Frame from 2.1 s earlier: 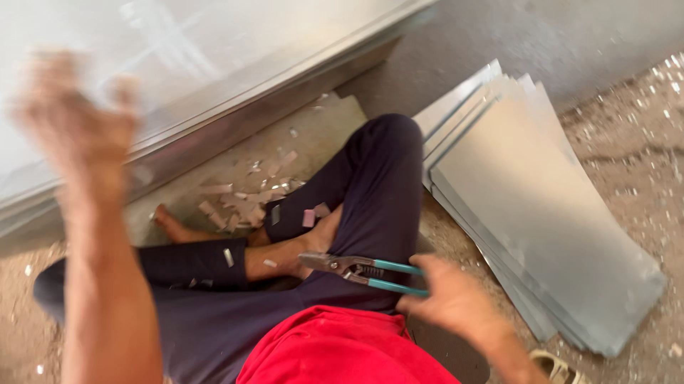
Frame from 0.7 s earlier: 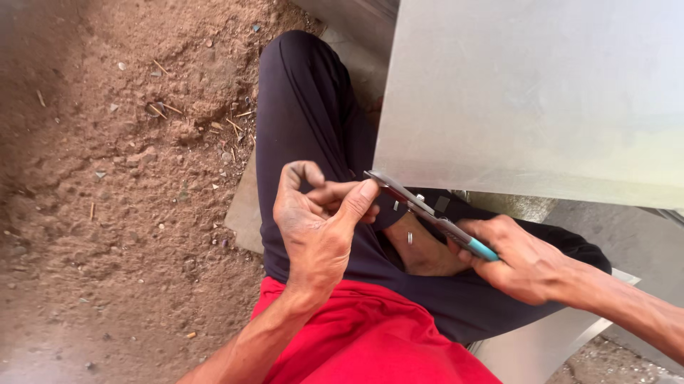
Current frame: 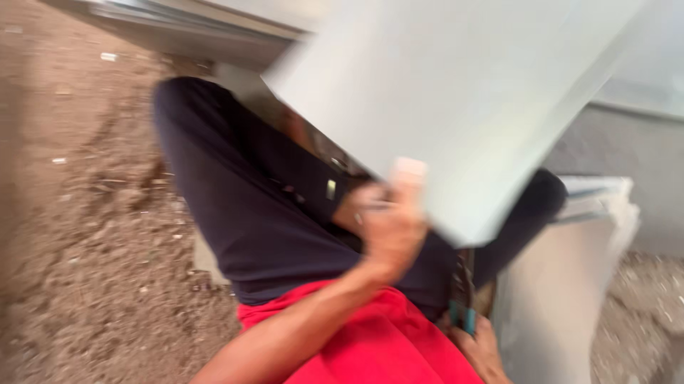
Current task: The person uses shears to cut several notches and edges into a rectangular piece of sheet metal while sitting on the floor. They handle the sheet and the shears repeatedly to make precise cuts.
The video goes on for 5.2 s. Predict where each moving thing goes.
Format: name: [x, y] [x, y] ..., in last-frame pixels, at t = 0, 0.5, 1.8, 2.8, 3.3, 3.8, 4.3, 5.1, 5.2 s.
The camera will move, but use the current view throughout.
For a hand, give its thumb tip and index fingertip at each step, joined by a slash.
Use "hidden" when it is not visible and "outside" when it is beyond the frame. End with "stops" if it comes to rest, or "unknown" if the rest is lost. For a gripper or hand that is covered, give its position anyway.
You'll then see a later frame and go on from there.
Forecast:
tin snips with teal handles: [463, 288] [438, 258] [515, 285] [458, 289] [439, 268] [436, 258] [512, 302] [523, 282] [522, 282]
rectangular metal sheet: [460, 96] [516, 134] [466, 133] [443, 125] [425, 125] [412, 118] [476, 117] [503, 133] [498, 130]
left hand: [401, 160]/[397, 192] [400, 175]/[405, 178] [549, 217]/[542, 214] [406, 212]/[394, 189] [395, 220]/[385, 178] [396, 225]/[398, 192] [457, 195]/[453, 206] [543, 243]/[544, 242] [543, 245]/[544, 242]
right hand: [454, 328]/[447, 325] [450, 325]/[428, 294] [488, 337]/[475, 302] [471, 353]/[449, 309] [464, 332]/[437, 282] [462, 316]/[451, 299] [479, 340]/[473, 329] [489, 323]/[483, 300] [489, 320]/[483, 307]

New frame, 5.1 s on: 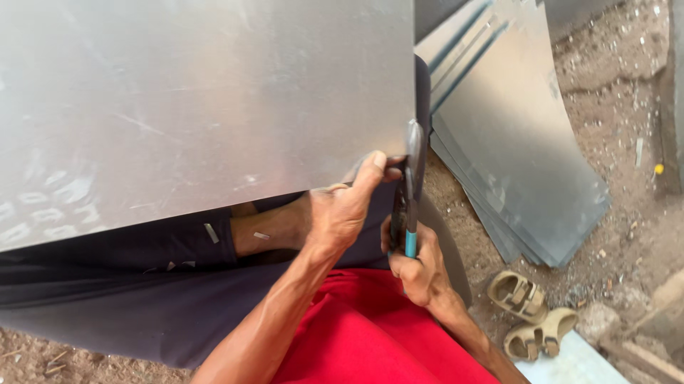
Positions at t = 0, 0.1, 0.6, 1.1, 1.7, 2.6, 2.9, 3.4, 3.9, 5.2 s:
tin snips with teal handles: [409, 192] [410, 191] [379, 214] [375, 243] [368, 209] [371, 197] [373, 193] [375, 193] [381, 195] [371, 192]
rectangular metal sheet: [208, 107] [193, 113] outside outside outside outside stops
left hand: [378, 158]/[386, 151] [378, 160]/[384, 152] [341, 158]/[332, 154] [302, 153]/[321, 146] [334, 207]/[305, 177] [291, 189]/[295, 162] [207, 236]/[200, 213] [183, 281]/[162, 263] [204, 281]/[185, 260] [247, 194]/[238, 162]
right hand: [396, 259]/[387, 235] [397, 254]/[391, 240] [385, 253]/[386, 250] [371, 255]/[372, 252] [377, 256]/[372, 249] [381, 246]/[371, 238] [381, 243]/[371, 235] [384, 240]/[372, 235] [384, 238]/[371, 235] [379, 236]/[365, 233]

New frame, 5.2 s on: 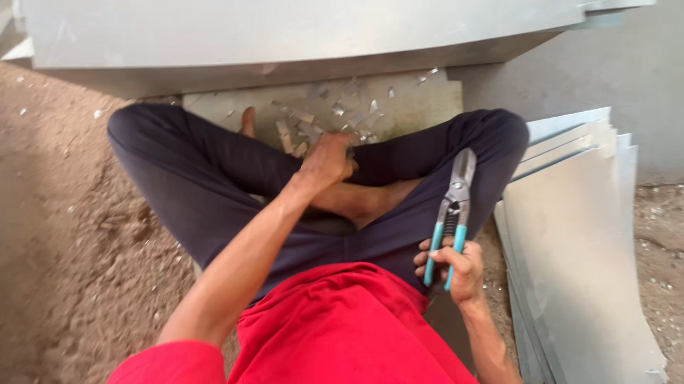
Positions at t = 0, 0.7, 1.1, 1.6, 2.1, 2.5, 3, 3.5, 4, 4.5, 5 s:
tin snips with teal handles: [452, 215] [450, 218] [417, 201] [325, 197] [319, 183] [317, 177] [416, 222] [417, 208] [419, 224] [413, 190] [373, 210]
rectangular metal sheet: [305, 27] [305, 27] outside outside [194, 14] outside [296, 53] [324, 61] [310, 73] [292, 72] [203, 13]
left hand: [354, 166]/[362, 140] [367, 160]/[355, 126] [50, 66]/[61, 75] [210, 126]/[224, 117] [223, 135]/[234, 126] [186, 74]/[205, 102] [373, 135]/[386, 143] [394, 143]/[400, 144] [391, 165]/[394, 159] [385, 170]/[389, 168] [290, 145]/[284, 141]
right hand: [441, 253]/[426, 248] [437, 254]/[422, 251] [392, 244]/[384, 235] [333, 248]/[321, 224] [324, 228]/[318, 221] [328, 222]/[330, 225] [400, 275]/[391, 240] [401, 268]/[392, 222] [401, 267]/[392, 249] [396, 236]/[390, 227] [391, 258]/[388, 252]

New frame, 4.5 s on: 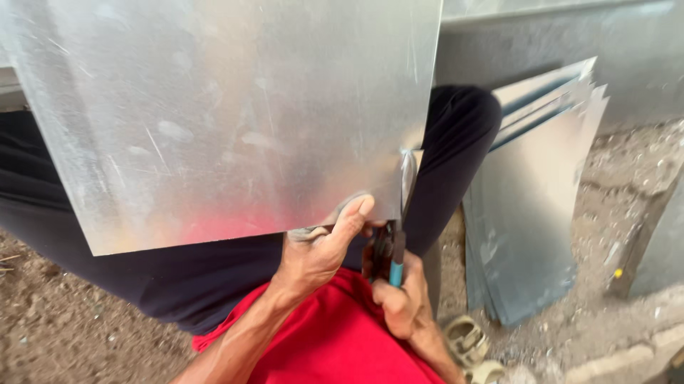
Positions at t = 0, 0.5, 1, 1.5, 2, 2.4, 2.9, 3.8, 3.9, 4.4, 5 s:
tin snips with teal handles: [398, 226] [365, 221] [386, 194] [371, 185] [387, 191] [391, 218] [381, 207] [388, 235] [399, 227] [409, 231] [408, 232]
rectangular metal sheet: [230, 112] [120, 83] [132, 94] [113, 100] [139, 95] [163, 99] [170, 92] [151, 85] [128, 86] [314, 73] [331, 87]
left hand: [367, 214]/[369, 203] [245, 226]/[233, 211] [211, 242]/[150, 203] [163, 253]/[111, 199] [197, 241]/[152, 183] [223, 230]/[184, 173] [242, 231]/[210, 181] [236, 198]/[241, 181] [227, 222]/[228, 191] [397, 176]/[412, 182] [406, 197]/[407, 192]
right hand: [384, 289]/[375, 271] [375, 297]/[371, 287] [379, 288]/[346, 235] [358, 276]/[319, 223] [377, 280]/[345, 242] [366, 321]/[337, 251] [353, 292]/[348, 283] [380, 317]/[363, 304] [391, 325]/[373, 308] [415, 302]/[403, 256] [411, 292]/[401, 278]

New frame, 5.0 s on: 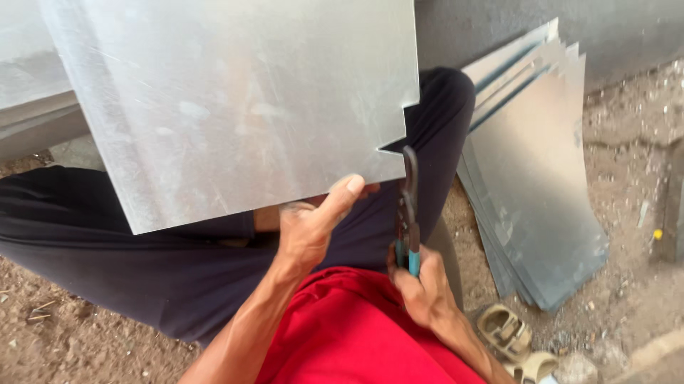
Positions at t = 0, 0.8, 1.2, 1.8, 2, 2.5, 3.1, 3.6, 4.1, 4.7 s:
tin snips with teal handles: [408, 219] [404, 235] [338, 237] [391, 224] [359, 235] [367, 259] [367, 259] [382, 240] [318, 210] [287, 200]
rectangular metal sheet: [240, 96] [257, 109] [317, 72] [309, 37] [286, 14] [292, 70] [554, 214] [526, 194] stops
rectangular metal sheet: hidden hidden hidden outside outside outside outside [228, 96] outside outside
left hand: [357, 181]/[363, 176] [169, 227]/[173, 224] [184, 244]/[178, 234] [135, 205]/[145, 189] [159, 154]/[182, 142] [235, 162]/[240, 155] [506, 229]/[507, 223] [157, 163]/[102, 139] [66, 288]/[59, 269] [82, 305]/[63, 322]
right hand: [398, 274]/[388, 263] [383, 303]/[366, 274] [318, 325]/[308, 297] [390, 273]/[392, 251] [363, 267]/[374, 233] [526, 249]/[529, 244] [595, 290]/[595, 285] [423, 292]/[433, 275] [327, 286]/[302, 264] [279, 263]/[280, 252]

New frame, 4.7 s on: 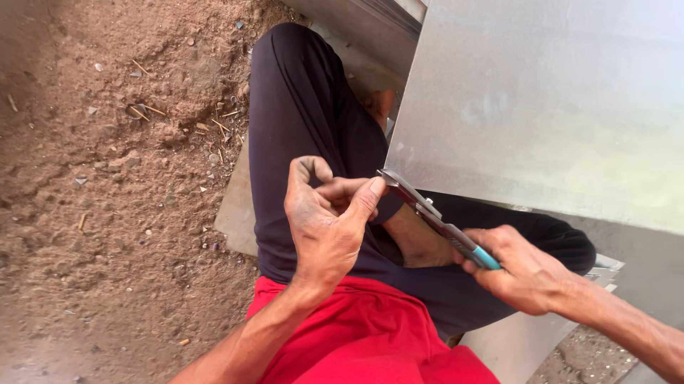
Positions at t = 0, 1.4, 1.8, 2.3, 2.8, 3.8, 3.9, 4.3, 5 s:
tin snips with teal handles: [438, 220] [449, 285] [447, 274] [442, 280] [488, 303] [497, 264] [518, 224] [580, 205] [580, 191]
rectangular metal sheet: [550, 107] [612, 215] [593, 219] [572, 206] [515, 63] stops
thin metal file: hidden hidden hidden hidden hidden [486, 383] [491, 370] [648, 345] outside
left hand: [377, 182]/[335, 176] [525, 225]/[521, 226] [531, 228]/[527, 228] [561, 135]/[526, 164] [569, 356]/[560, 329] [582, 327]/[588, 314] [610, 296]/[610, 289] outside outside
right hand: [474, 271]/[465, 261] [469, 348]/[447, 314] [465, 331]/[452, 296] [470, 342]/[459, 314] outside/[519, 365] [503, 379]/[509, 376] [513, 375]/[519, 371] [603, 368]/[594, 351] [650, 290]/[663, 274]

